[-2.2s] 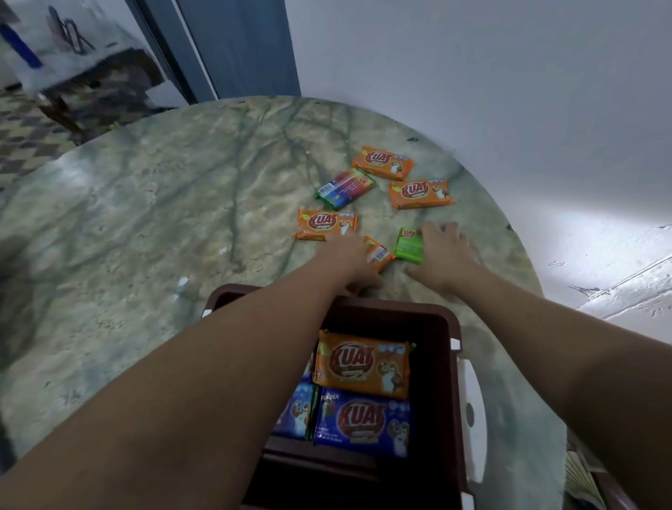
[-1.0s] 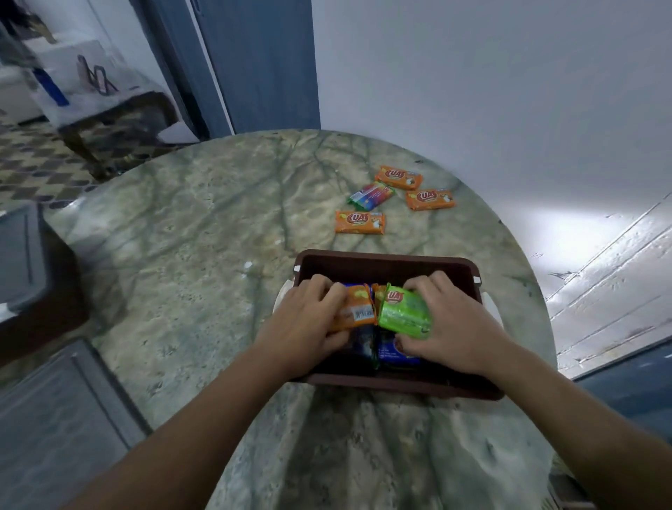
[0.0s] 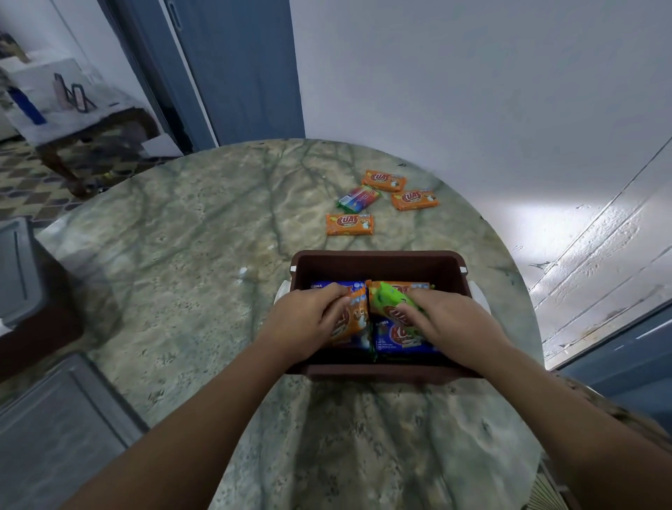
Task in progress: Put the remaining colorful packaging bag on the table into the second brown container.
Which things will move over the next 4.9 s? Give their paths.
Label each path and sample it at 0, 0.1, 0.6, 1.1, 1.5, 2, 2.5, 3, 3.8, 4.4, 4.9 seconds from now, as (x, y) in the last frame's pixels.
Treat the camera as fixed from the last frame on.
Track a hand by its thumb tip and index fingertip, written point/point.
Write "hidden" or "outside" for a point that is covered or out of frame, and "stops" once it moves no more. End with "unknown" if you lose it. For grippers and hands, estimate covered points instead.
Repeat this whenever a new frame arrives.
orange snack packet: (350, 315) (351, 318) (352, 327) (352, 331) (368, 311) stops
green snack packet: (395, 304) (398, 312) (402, 325) (403, 334) (443, 271) stops
orange snack packet: (350, 224) (350, 224) (350, 224) (350, 224) (350, 224) (350, 224) (350, 224) (350, 224) (355, 231) (356, 173) (381, 247)
orange snack packet: (415, 199) (415, 199) (415, 199) (415, 199) (415, 199) (415, 199) (415, 199) (415, 199) (407, 208) (406, 168) (432, 224)
left hand: (344, 296)/(347, 293) (349, 300)/(351, 293) (350, 343)/(360, 293) (348, 345)/(357, 301) (363, 303)/(341, 267) (347, 247)/(336, 241) (368, 222)/(354, 214) (368, 193)/(362, 211) (356, 232)/(348, 214) (377, 188)/(350, 167) (399, 259)/(379, 228)
right hand: (402, 304)/(409, 307) (406, 298)/(403, 298) (391, 336)/(390, 298) (398, 357)/(385, 306) (397, 311)/(404, 276) (426, 266)/(421, 231) (440, 228)/(427, 199) (420, 186)/(421, 199) (416, 223)/(413, 199) (405, 188)/(406, 157) (443, 242)/(422, 209)

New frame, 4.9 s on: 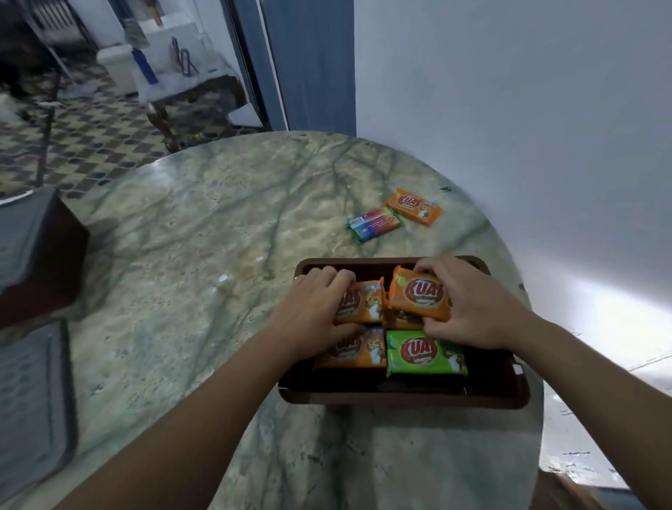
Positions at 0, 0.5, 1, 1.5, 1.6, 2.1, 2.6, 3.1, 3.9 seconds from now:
orange snack packet: (414, 206) (414, 206) (414, 206) (414, 206) (414, 206) (409, 204) (410, 215) (421, 209) (421, 328)
rainbow-colored snack packet: (374, 223) (374, 223) (374, 223) (374, 223) (374, 223) (387, 222) (378, 220) (367, 217) (364, 320)
left hand: (364, 327)/(353, 281) (365, 321)/(363, 284) (374, 313)/(362, 285) (393, 215)/(382, 210) (393, 215)/(384, 209) (386, 237)/(376, 212) (389, 236)/(365, 214) (381, 240)/(357, 208) (363, 332)/(360, 313)
right hand: (424, 324)/(415, 271) (410, 320)/(397, 275) (407, 312)/(401, 273) (420, 220)/(419, 213) (419, 221)/(416, 213) (411, 222)/(406, 199) (404, 237)/(424, 213) (410, 238)/(430, 205) (420, 363)/(422, 305)

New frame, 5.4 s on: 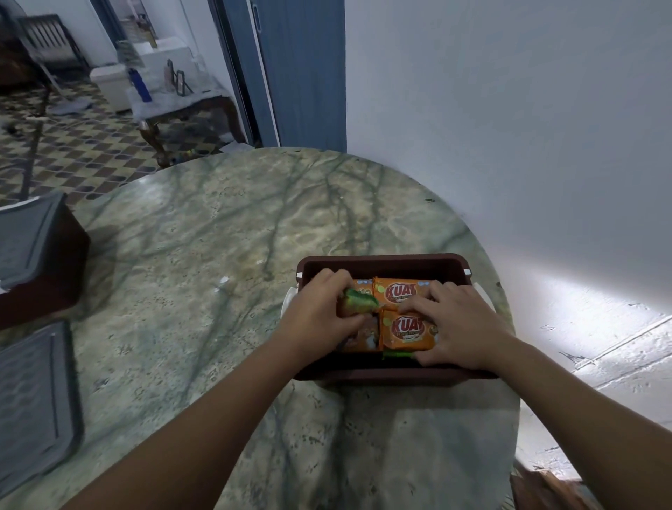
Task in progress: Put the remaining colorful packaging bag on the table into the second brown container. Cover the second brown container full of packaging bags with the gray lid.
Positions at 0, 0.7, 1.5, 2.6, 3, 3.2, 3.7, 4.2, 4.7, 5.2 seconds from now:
orange snack packet: (410, 329) (409, 330) (229, 481) stops
rainbow-colored snack packet: (356, 302) (354, 329) (345, 340) stops
brown plastic container: (387, 320) (387, 320) (391, 320) (364, 351) (284, 407) (259, 424) (247, 434) (135, 500) outside outside
left hand: (369, 318)/(352, 296) (355, 349)/(358, 308) (327, 284)/(304, 278) (282, 303)/(278, 301) (200, 347)/(199, 340) (179, 358)/(175, 357) (171, 371)/(166, 365) (87, 409)/(87, 396) outside outside
right hand: (411, 357)/(399, 308) (409, 355)/(400, 308) (454, 296)/(459, 286) (436, 333)/(439, 321) (361, 397)/(366, 380) (345, 412)/(350, 393) (334, 418)/(335, 402) (229, 493)/(245, 467) outside outside

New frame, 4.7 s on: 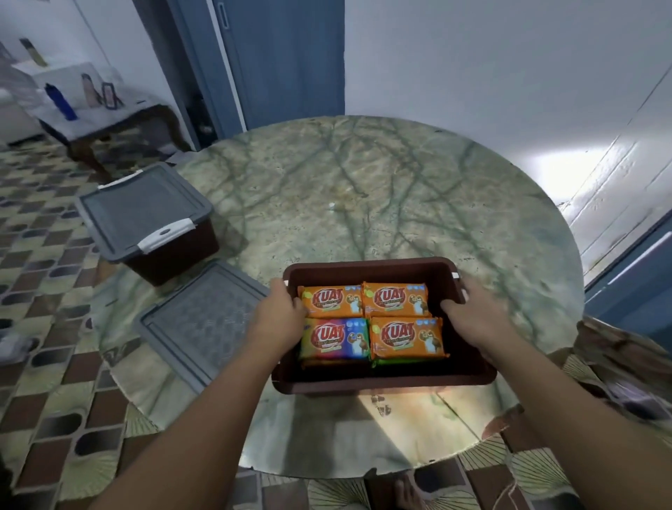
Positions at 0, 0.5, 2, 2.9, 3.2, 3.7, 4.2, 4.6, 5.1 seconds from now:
gray plastic lid: (208, 324) (208, 324) (214, 313) (377, 312) (375, 324) (374, 323) (371, 320) (379, 322) (378, 330)
left hand: (295, 295)/(287, 294) (240, 272)/(228, 288) (165, 288)/(156, 303) (313, 303)/(276, 312) (315, 316)/(274, 328) (312, 315)/(283, 328) (312, 315)/(283, 282) (313, 320)/(286, 288) (369, 260)/(351, 270)
right hand: (446, 301)/(447, 288) (344, 259)/(348, 238) (225, 297)/(246, 285) (425, 279)/(467, 261) (426, 291)/(459, 273) (426, 292)/(456, 274) (432, 308)/(456, 258) (457, 283)/(461, 308) (456, 282)/(461, 307)

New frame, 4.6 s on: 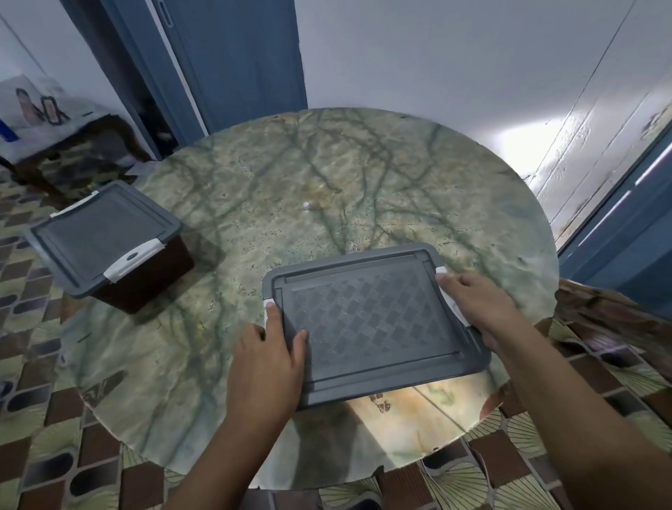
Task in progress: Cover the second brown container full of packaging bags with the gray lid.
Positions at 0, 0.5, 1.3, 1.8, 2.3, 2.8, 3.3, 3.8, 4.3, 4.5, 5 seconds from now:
brown plastic container: hidden hidden (362, 367) (366, 312) (373, 237) (368, 229) stops
gray plastic lid: (368, 321) (367, 329) (364, 284) (369, 242) (373, 181) (371, 175) stops
closed brown container with gray lid: (108, 244) (108, 244) (108, 244) (108, 244) (108, 244) (108, 244) (108, 244) (117, 239) (165, 235) (211, 233) (261, 196)
left hand: (300, 330)/(269, 301) (350, 260)/(333, 272) (305, 266)/(301, 291) (319, 224)/(316, 247) (331, 169)/(328, 191) (324, 160)/(317, 175) (165, 219)/(163, 223) (62, 261)/(66, 277) (107, 251)/(110, 266) (155, 243)/(155, 259) (216, 195)/(216, 208)
right hand: (438, 273)/(445, 296) (438, 271)/(445, 295) (416, 277)/(417, 292) (416, 233)/(419, 251) (412, 170)/(414, 184) (406, 174)/(427, 169) (222, 206)/(225, 202) (166, 217)/(179, 218) (206, 233)/(214, 243) (248, 242)/(253, 253) (287, 210)/(293, 222)

